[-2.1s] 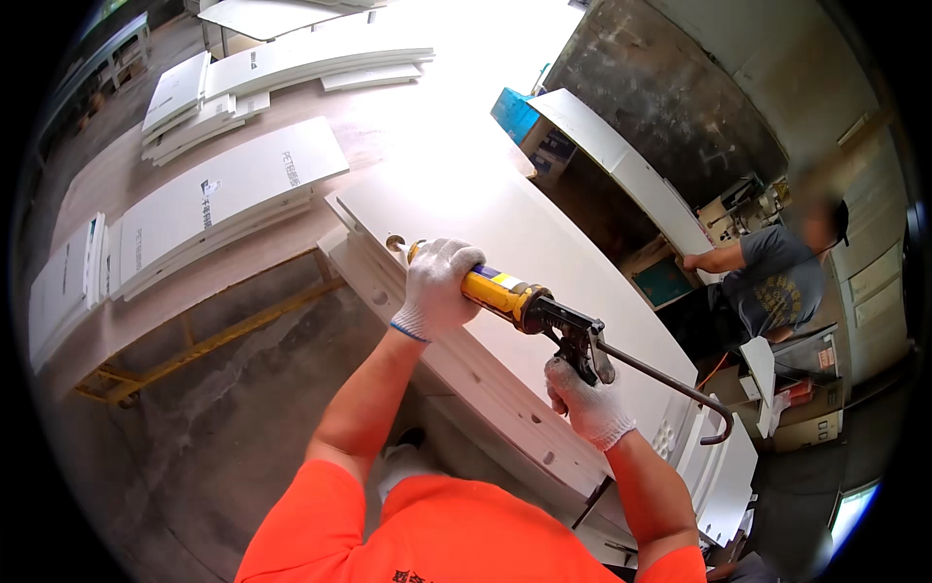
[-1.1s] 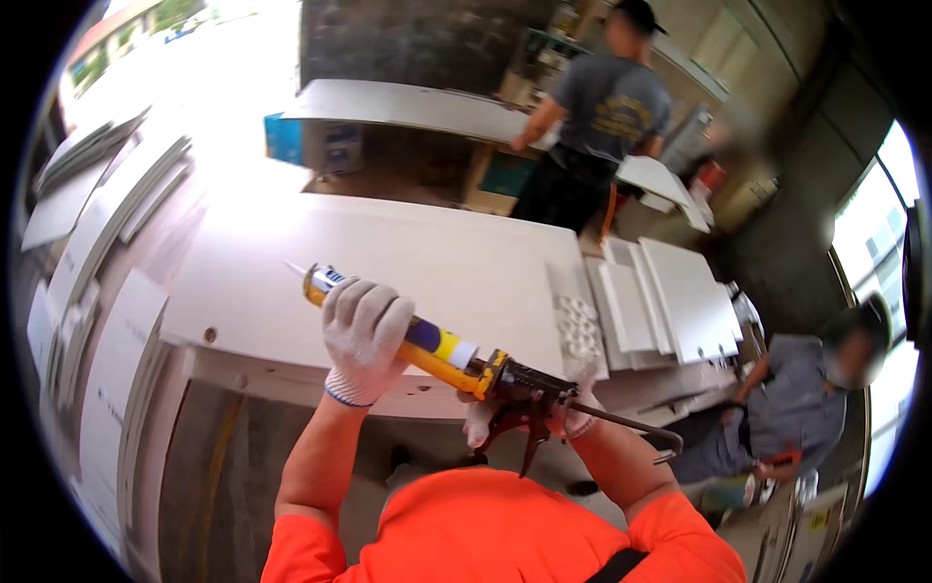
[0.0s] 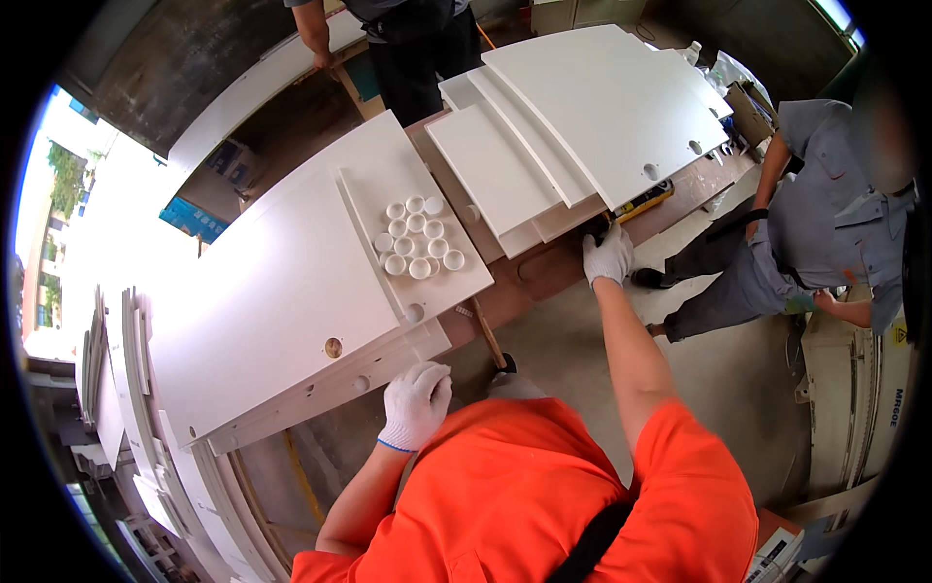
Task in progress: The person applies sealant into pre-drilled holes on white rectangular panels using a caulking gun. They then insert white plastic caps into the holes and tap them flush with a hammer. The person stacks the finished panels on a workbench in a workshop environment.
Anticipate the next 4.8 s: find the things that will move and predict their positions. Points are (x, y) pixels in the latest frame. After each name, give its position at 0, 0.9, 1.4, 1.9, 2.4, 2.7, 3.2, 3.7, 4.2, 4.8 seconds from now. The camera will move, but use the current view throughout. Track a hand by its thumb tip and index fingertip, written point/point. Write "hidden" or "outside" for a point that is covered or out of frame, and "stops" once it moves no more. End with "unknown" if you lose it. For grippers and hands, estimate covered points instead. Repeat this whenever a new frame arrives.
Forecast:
white plastic cap: hidden (244, 390) (189, 448) (186, 436) hidden hidden hidden (192, 436) (192, 436) hidden
left hand: (441, 379)/(442, 371) (270, 391)/(267, 386) (207, 443)/(207, 444) (207, 438)/(203, 432) (233, 443)/(204, 428) (234, 443)/(204, 428) (228, 443)/(203, 429) (331, 444)/(309, 426) (355, 429)/(333, 411) (460, 324)/(459, 315)
right hand: (591, 232)/(613, 221) (359, 350)/(344, 345) (366, 361)/(357, 346) (370, 363)/(357, 342) (377, 365)/(361, 344) (374, 366)/(356, 342) (366, 378)/(355, 341) (471, 370)/(475, 360) (577, 297)/(582, 289) (503, 336)/(508, 317)

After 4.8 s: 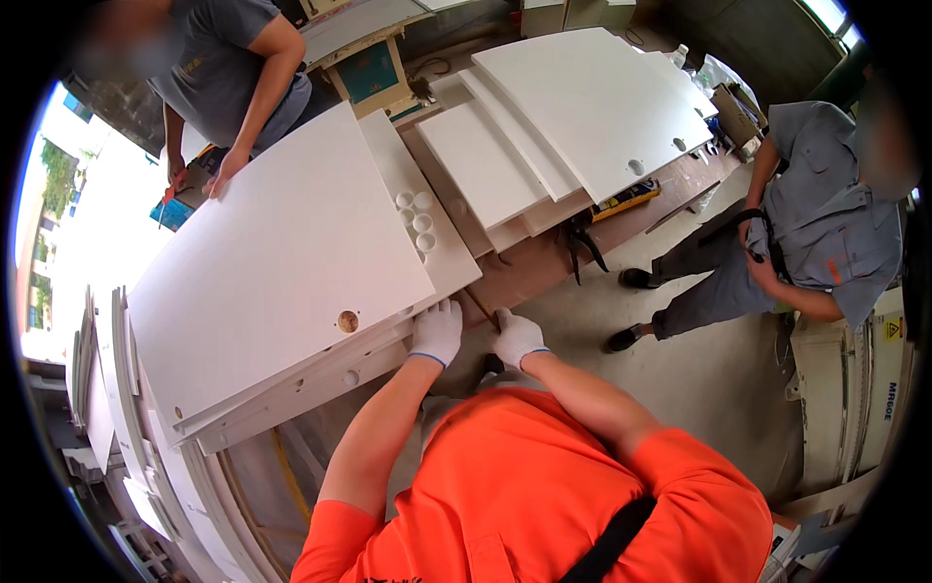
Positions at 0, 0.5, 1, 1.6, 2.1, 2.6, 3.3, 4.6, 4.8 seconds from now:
wooden-handled hammer: (482, 308) (542, 342) (425, 338) (369, 345) (371, 343) (370, 343) (351, 345) (280, 379) (226, 387)
small metal piece: hidden hidden (363, 312) (363, 313) (363, 314) (358, 313) (343, 322) (227, 400) (191, 410)
left hand: (451, 318)/(450, 309) (470, 322)/(465, 322) (351, 319)/(350, 316) (357, 319)/(356, 318) (357, 318)/(357, 318) (345, 321)/(344, 318) (336, 328)/(334, 326) (227, 406)/(225, 402) (194, 414)/(191, 411)
right hand: (494, 331)/(499, 313) (553, 376)/(560, 367) (468, 380)/(471, 344) (433, 386)/(422, 348) (433, 383)/(422, 346) (436, 378)/(417, 342) (422, 385)/(405, 347) (358, 390)/(329, 361) (291, 395)/(268, 371)

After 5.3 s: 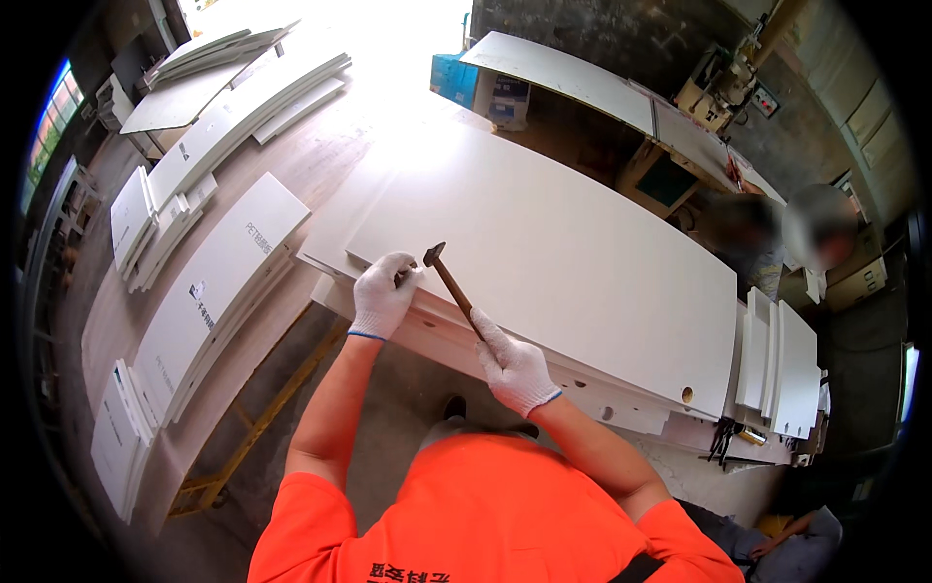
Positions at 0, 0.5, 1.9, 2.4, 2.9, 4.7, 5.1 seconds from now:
wooden-handled hammer: (456, 289) (448, 282) (422, 272) (416, 269) (438, 281) (692, 435) (692, 435)
small metal piece: (417, 271) (418, 270) (396, 255) (391, 253) hidden hidden hidden
left hand: (415, 272)/(410, 261) (412, 274)/(411, 263) (392, 262)/(390, 244) (387, 260)/(384, 242) (397, 292)/(403, 271) (640, 415)/(640, 413) (645, 427)/(651, 421)
right hand: (481, 349)/(476, 308) (472, 352)/(463, 310) (444, 333)/(442, 292) (445, 336)/(437, 293) (462, 338)/(466, 309) (701, 444)/(716, 438) (710, 438)/(721, 437)

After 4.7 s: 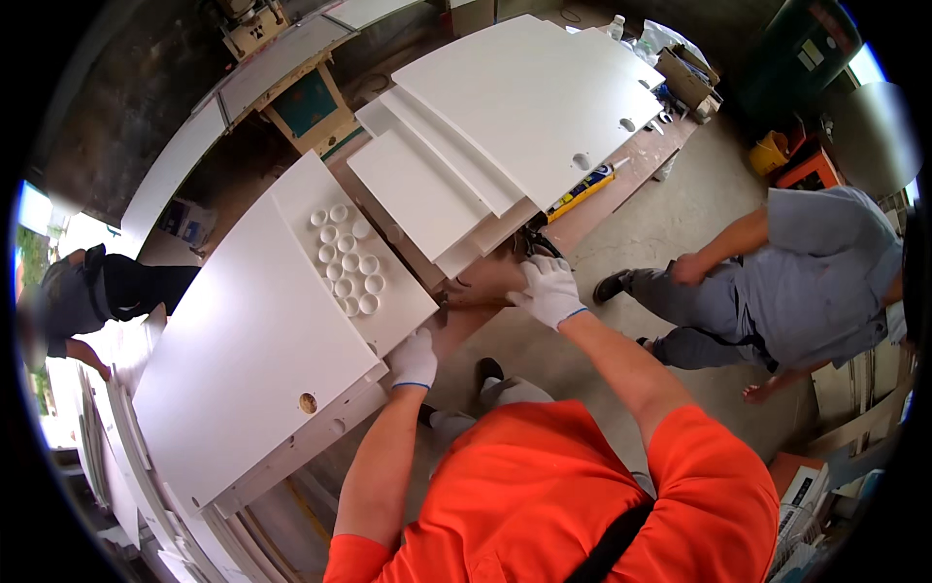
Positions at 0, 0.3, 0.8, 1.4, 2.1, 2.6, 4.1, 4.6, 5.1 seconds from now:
yellow and black caulking gun: (550, 214) (551, 218) (713, 255) (568, 484) (474, 430) (459, 413) (168, 478) (156, 481) (157, 485)
left hand: (422, 341)/(424, 337) (421, 361)/(421, 349) (473, 400)/(472, 381) (434, 416)/(413, 395) (374, 403)/(347, 394) (377, 398)/(354, 391) (183, 477)/(172, 485) stops
right hand: (516, 288)/(527, 263) (533, 258)/(552, 236) (738, 335)/(722, 307) (663, 511)/(631, 454) (561, 456)/(555, 429) (588, 426)/(536, 396) (188, 480)/(194, 479) (129, 489)/(174, 479) (144, 503)/(166, 476)

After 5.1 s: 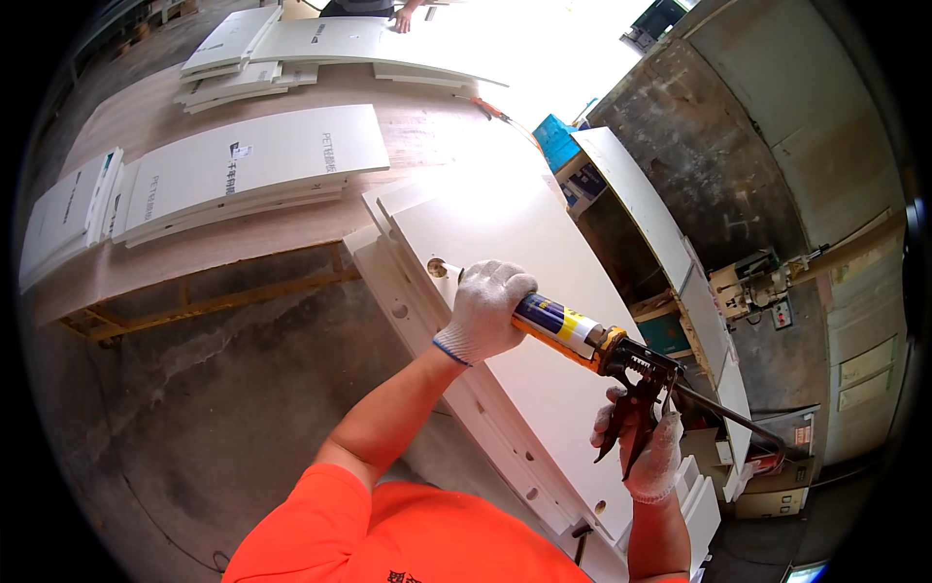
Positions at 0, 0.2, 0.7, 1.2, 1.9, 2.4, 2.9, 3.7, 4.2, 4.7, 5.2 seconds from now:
yellow and black caulking gun: (604, 350) (597, 357) (599, 368) (655, 478) outside (620, 572) stops
white plastic cap: hidden hidden hidden hidden hidden hidden hidden (604, 504) (513, 409) (424, 248) (426, 250)
white plastic cap: hidden hidden hidden hidden hidden hidden hidden (628, 494) (561, 484) (572, 493) (574, 495)
left hand: (524, 305)/(531, 289) (523, 306)/(531, 288) (526, 314)/(532, 297) (634, 394)/(661, 389) (602, 508)/(617, 499) (616, 524)/(623, 522) (610, 502)/(611, 497) (593, 510)/(606, 508) (504, 417)/(519, 410) (421, 248)/(433, 232) (419, 252)/(432, 246)
right hand: (677, 419)/(618, 388) (655, 437)/(618, 385) (685, 454)/(610, 401) (692, 513)/(620, 476) outside (614, 570)/(617, 575) (625, 545)/(631, 542) (628, 509)/(626, 508) (577, 511)/(580, 500) (569, 516)/(584, 503) (569, 515)/(586, 503)

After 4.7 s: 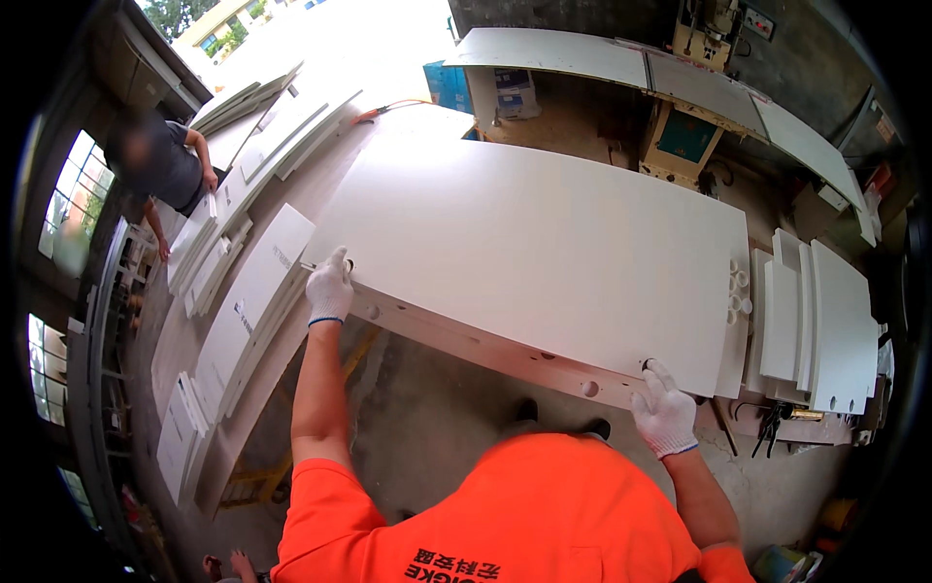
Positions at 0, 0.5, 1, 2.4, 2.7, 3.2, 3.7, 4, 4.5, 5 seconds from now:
white plastic cap: (648, 364) (653, 365) (656, 363) hidden (670, 355) stops
left hand: (344, 266)/(343, 250) (348, 269)/(354, 257) (370, 303)/(357, 258) (373, 281)/(354, 255) (373, 278)/(350, 258) (392, 239)/(358, 225) (397, 234)/(362, 221) unknown
right hand: (637, 396)/(648, 373) (639, 396)/(649, 372) (643, 396)/(653, 371) (637, 389)/(675, 344) (642, 387)/(674, 352) (679, 282)/(708, 262) (689, 283)/(708, 270) stops

